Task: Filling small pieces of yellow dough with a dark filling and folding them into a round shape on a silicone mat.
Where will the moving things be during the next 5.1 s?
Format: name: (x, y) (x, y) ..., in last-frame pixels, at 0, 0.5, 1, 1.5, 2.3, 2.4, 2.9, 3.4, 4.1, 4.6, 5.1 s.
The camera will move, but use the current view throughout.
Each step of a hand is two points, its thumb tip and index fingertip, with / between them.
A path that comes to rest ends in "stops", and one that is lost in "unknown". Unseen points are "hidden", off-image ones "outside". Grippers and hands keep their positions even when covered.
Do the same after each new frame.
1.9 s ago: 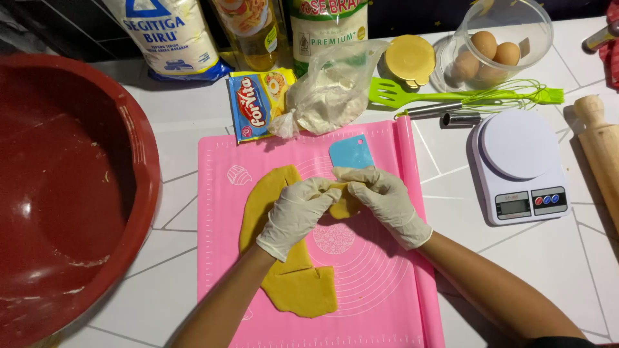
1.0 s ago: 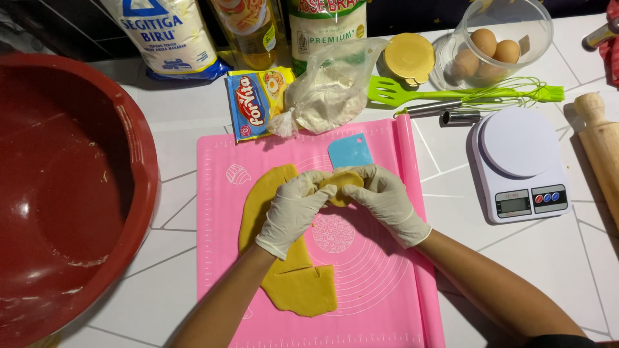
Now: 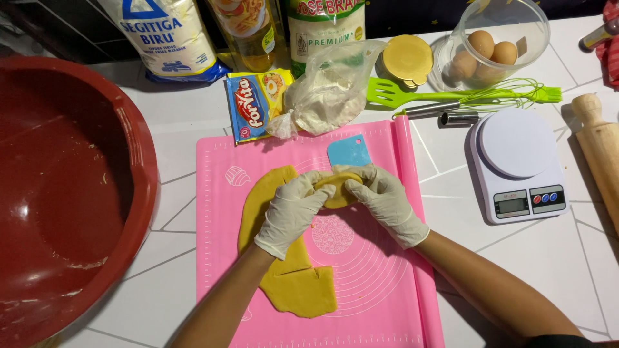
left hand: (338, 189)/(333, 176) (339, 191)/(334, 182) (343, 186)/(337, 174) (347, 195)/(343, 184) (340, 186)/(333, 174) (342, 185)/(336, 173) (342, 186)/(336, 172) (335, 191)/(334, 183) (335, 192)/(328, 180) (332, 194)/(328, 179) (340, 193)/(336, 180)
right hand: (338, 180)/(339, 172) (333, 184)/(337, 174) (331, 187)/(332, 173) (334, 189)/(335, 179) (333, 190)/(337, 166) (323, 192)/(328, 173) (340, 184)/(343, 175) (331, 184)/(335, 172) (335, 189)/(338, 168) (340, 186)/(342, 164) (333, 186)/(335, 172)

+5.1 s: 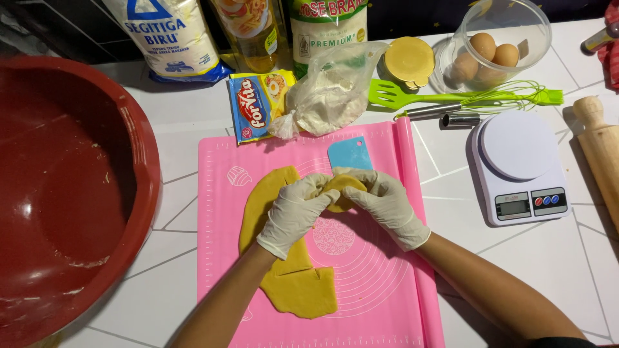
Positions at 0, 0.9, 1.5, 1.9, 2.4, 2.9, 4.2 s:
right hand: (333, 187)/(336, 173) (331, 181)/(334, 176) (332, 183)/(335, 174) (337, 187)/(341, 175) (332, 191)/(336, 178) (333, 186)/(338, 174) (347, 186)/(347, 179)

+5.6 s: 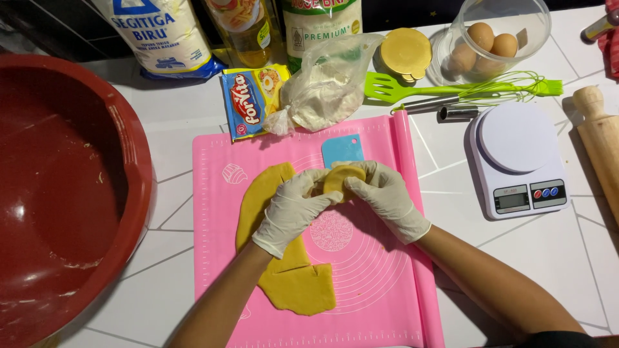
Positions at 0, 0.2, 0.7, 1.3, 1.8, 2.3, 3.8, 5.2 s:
small piece of yellow dough: (342, 181) (337, 181) (338, 184) (338, 192) (335, 186) (337, 191) (339, 193) (344, 196)
left hand: (343, 197)/(332, 171) (337, 185)/(331, 169) (338, 193)/(330, 173) (340, 193)/(332, 177) (341, 194)/(331, 169) (344, 193)/(336, 177) (342, 191)/(336, 179) (344, 198)/(337, 182)
right hand: (343, 175)/(348, 168) (323, 183)/(328, 171) (340, 175)/(343, 167) (337, 178)/(340, 173) (337, 179)/(341, 170) (336, 183)/(337, 175) (338, 180)/(338, 172) (339, 177)/(341, 172)

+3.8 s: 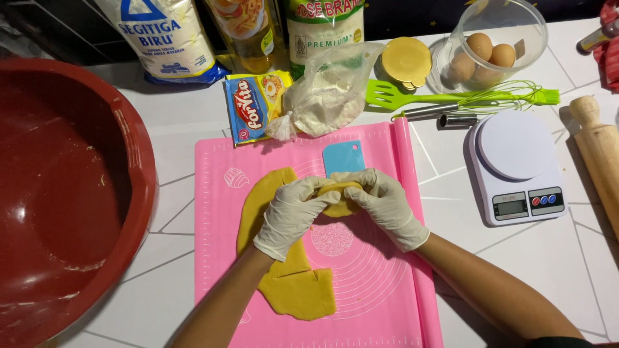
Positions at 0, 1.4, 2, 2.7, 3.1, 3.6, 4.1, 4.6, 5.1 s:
small piece of yellow dough: (340, 198) (345, 201) (340, 189) (340, 188) (338, 183) (339, 186) (338, 189) (335, 186) (333, 182)
left hand: (344, 196)/(338, 185) (345, 204)/(338, 187) (342, 188)/(334, 176) (337, 187)/(332, 181) (335, 195)/(326, 178) (345, 189)/(341, 180) (335, 191)/(333, 184) (334, 187)/(331, 179) (345, 192)/(336, 177)
right hand: (340, 185)/(340, 177) (341, 183)/(342, 177) (343, 184)/(345, 177) (340, 186)/(341, 168) (334, 188)/(332, 171) (344, 186)/(344, 158) (338, 173)/(339, 171) (341, 179)/(344, 167) (340, 186)/(342, 159)

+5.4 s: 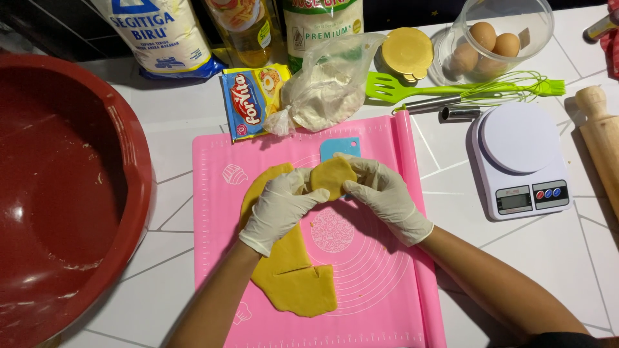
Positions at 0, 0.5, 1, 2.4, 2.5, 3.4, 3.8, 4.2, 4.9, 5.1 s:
small piece of yellow dough: (332, 178) (340, 189) (339, 195) (340, 188) (339, 190) (344, 197) (340, 187) (337, 179) (336, 193) (337, 194)
left hand: (331, 194)/(322, 177) (338, 197)/(331, 188) (337, 188)/(332, 182) (334, 199)/(326, 182) (334, 202)/(327, 185) (353, 198)/(344, 182) (344, 198)/(336, 179) (333, 184)/(326, 175) (336, 196)/(328, 184) (339, 185)/(335, 179)
right hand: (341, 178)/(344, 159) (339, 170)/(342, 171) (343, 176)/(345, 169) (346, 175)/(347, 168) (345, 176)/(347, 169) (339, 183)/(337, 176) (343, 181)/(347, 178) (331, 190)/(335, 165) (339, 179)/(340, 175) (338, 180)/(340, 175)

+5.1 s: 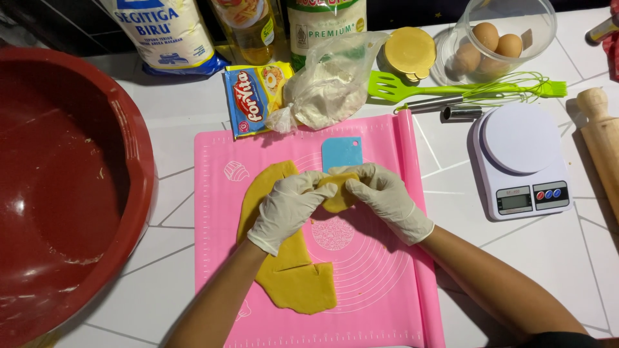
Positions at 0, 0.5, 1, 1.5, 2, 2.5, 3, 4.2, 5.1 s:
small piece of yellow dough: (338, 192) (342, 186) (342, 188) (341, 187) (342, 195) (342, 191) (339, 195) (335, 174) (338, 184)
left hand: (339, 184)/(336, 178) (340, 190)/(333, 180) (335, 185)/(329, 179) (340, 192)/(333, 181) (342, 194)/(337, 185) (339, 196)/(333, 181) (340, 187)/(334, 178) (326, 179)/(321, 171) (340, 186)/(337, 179)
right hand: (339, 178)/(341, 174) (337, 185)/(343, 168) (335, 180)/(339, 169) (345, 178)/(346, 167) (327, 194)/(329, 182) (341, 183)/(344, 164) (344, 182)/(342, 168) (335, 184)/(340, 160) (350, 173)/(351, 155)

